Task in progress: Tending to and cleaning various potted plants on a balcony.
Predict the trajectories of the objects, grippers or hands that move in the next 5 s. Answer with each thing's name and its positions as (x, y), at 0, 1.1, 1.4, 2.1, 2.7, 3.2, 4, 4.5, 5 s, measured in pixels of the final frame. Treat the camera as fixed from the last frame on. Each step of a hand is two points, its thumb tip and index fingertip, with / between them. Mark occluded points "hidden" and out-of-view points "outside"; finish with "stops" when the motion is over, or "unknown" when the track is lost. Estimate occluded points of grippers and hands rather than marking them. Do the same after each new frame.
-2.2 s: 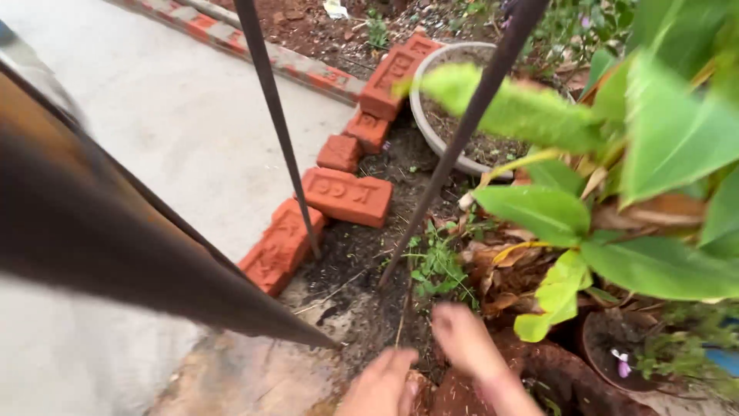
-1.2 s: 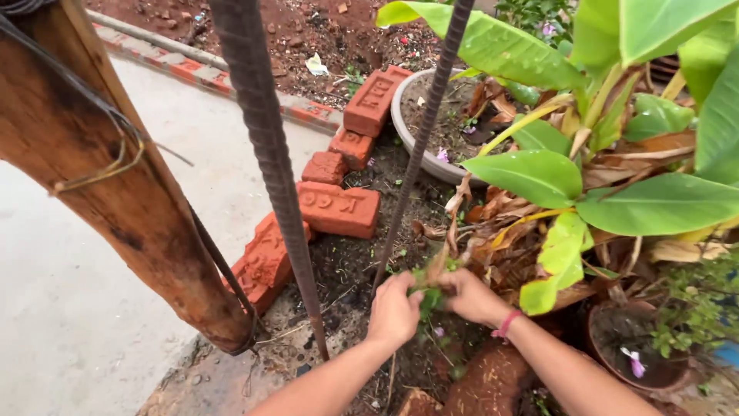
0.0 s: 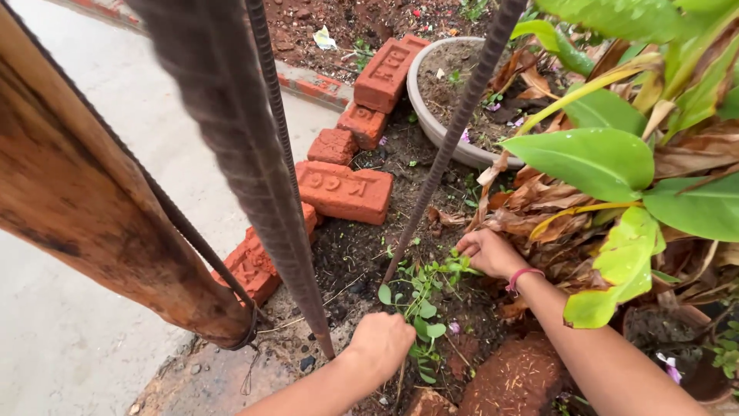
leafy green weed bunch: (423, 305) (416, 294) (429, 275) (430, 229) (429, 232) (440, 240) (458, 212) (437, 239) (415, 244)
left hand: (392, 348)/(394, 346) (388, 335)/(390, 328) (403, 292)/(407, 275) (387, 335)/(385, 309) (385, 348)/(384, 318) (420, 312)/(412, 305) (449, 290)/(444, 280) (413, 311)/(414, 311) (402, 320)/(406, 311)
right hand: (469, 260)/(458, 252) (438, 260)/(425, 255) (440, 268)/(431, 256) (436, 245)/(439, 260) (443, 260)/(450, 275) (457, 271)/(456, 271) (455, 233)/(438, 242) (484, 312)/(467, 274) (483, 300)/(472, 278)

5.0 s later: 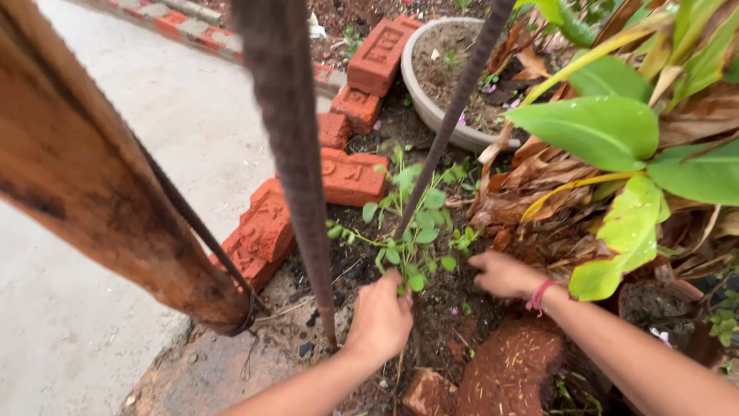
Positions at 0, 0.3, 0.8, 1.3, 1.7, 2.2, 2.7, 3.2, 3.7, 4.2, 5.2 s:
leafy green weed bunch: (412, 222) (414, 221) (413, 219) (425, 232) (447, 263) (423, 287) (388, 309) (382, 325) (372, 308) stops
left hand: (399, 297)/(402, 289) (399, 298)/(398, 284) (400, 296)/(402, 284) (409, 303)/(408, 305) (412, 328)/(426, 320) (408, 343)/(417, 323) (375, 364)/(372, 354) outside/(371, 402) (388, 383)/(393, 342) (391, 341)/(396, 310) (424, 280)/(429, 272)
right hand: (479, 282)/(468, 260) (470, 295)/(450, 265) (483, 291)/(459, 258) (471, 279)/(455, 273) (439, 280)/(429, 259) (432, 305)/(423, 289) (445, 303)/(429, 290) (442, 244)/(435, 238) (408, 222)/(409, 212) (408, 223)/(414, 221) (443, 251)/(448, 257)

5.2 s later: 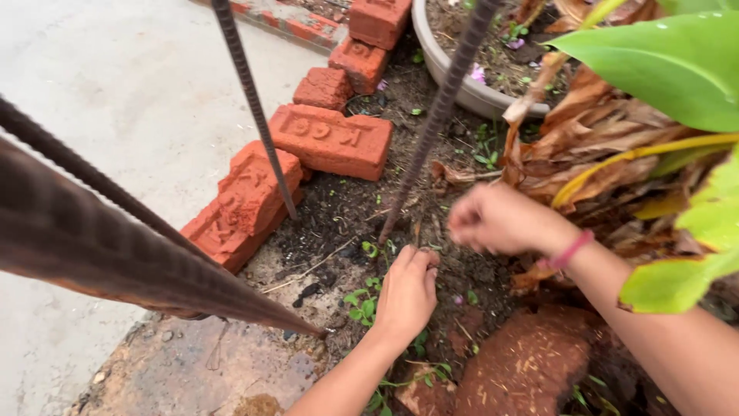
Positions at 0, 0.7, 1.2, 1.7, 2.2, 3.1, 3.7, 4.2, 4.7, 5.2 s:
left hand: (428, 271)/(434, 262) (463, 294)/(477, 290) (463, 298)/(474, 289) (445, 295)/(444, 288) (416, 283)/(422, 254) (397, 174)/(391, 172) (397, 170)/(398, 171) (396, 183)/(389, 177) (408, 170)/(398, 164) (398, 169)/(392, 174)
right hand: (453, 239)/(458, 246) (477, 257)/(482, 262) (474, 223)/(473, 217) (453, 206)/(449, 202) (447, 205)/(449, 200) (443, 203)/(444, 199) (450, 198)/(452, 197) (433, 251)/(432, 252) (419, 318)/(412, 311) (425, 318)/(415, 314)

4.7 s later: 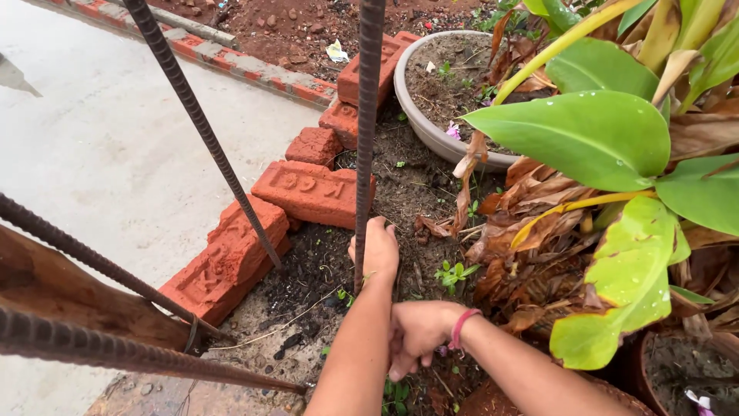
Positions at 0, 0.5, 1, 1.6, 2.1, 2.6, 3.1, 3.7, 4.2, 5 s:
left hand: (392, 225)/(382, 219) (382, 224)/(377, 228) (382, 228)/(381, 229) (395, 296)/(394, 303) (358, 404)/(366, 369) (383, 385)/(379, 357) (383, 381)/(374, 356) (371, 381)/(376, 357) (373, 380)/(380, 342) (380, 371)/(378, 345)
right hand: (398, 377)/(393, 368) (404, 377)/(397, 373) (405, 379)/(400, 375) (430, 329)/(429, 329) (380, 255)/(375, 247) (356, 256)/(359, 245) (359, 247)/(362, 246) (384, 326)/(389, 322) (407, 288)/(400, 287) (402, 225)/(418, 218)

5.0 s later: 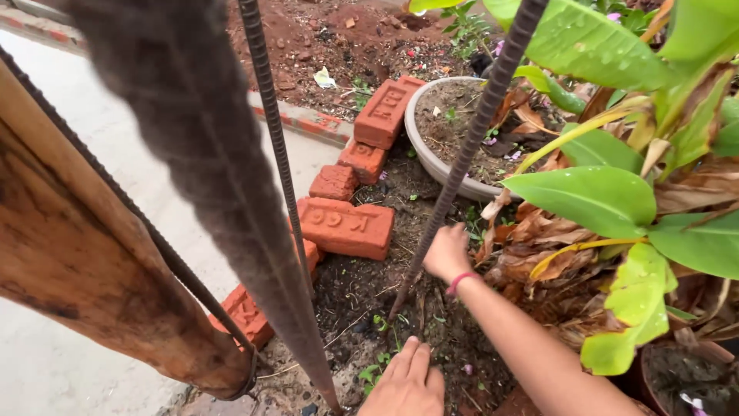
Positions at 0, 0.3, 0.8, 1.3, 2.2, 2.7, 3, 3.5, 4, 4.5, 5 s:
left hand: (431, 389)/(424, 365) (417, 382)/(412, 371) (431, 320)/(434, 295) (428, 299)/(434, 271) (461, 286)/(458, 256) (448, 292)/(452, 259) (448, 291)/(449, 259) (443, 280)/(446, 258) (424, 251)/(426, 257) (451, 248)/(455, 241) (460, 206)/(464, 204)
right hand: (425, 251)/(438, 243) (460, 233)/(486, 225) (462, 250)/(467, 249) (481, 225)/(486, 223) (472, 230)/(470, 232) (478, 226)/(478, 222) (478, 224)/(482, 218) (478, 223)/(474, 227) (440, 293)/(438, 291) (448, 353)/(454, 349) (459, 358)/(454, 354)

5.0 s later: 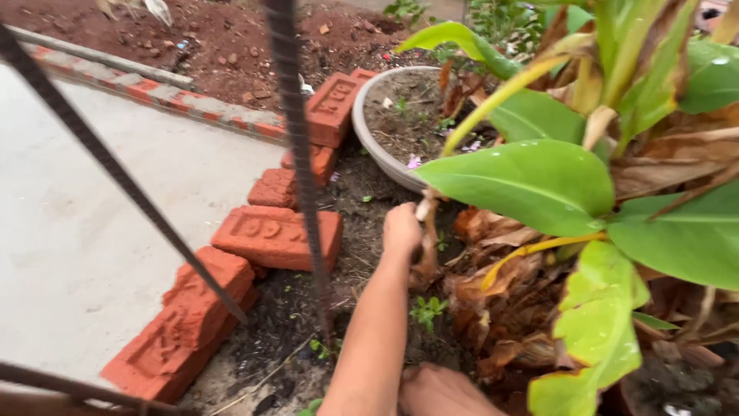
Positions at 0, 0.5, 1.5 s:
left hand: (415, 215)/(419, 214) (421, 224)/(420, 212) outside/(375, 400)
right hand: (407, 399)/(402, 394) (412, 405)/(415, 394) (415, 402)/(412, 382)

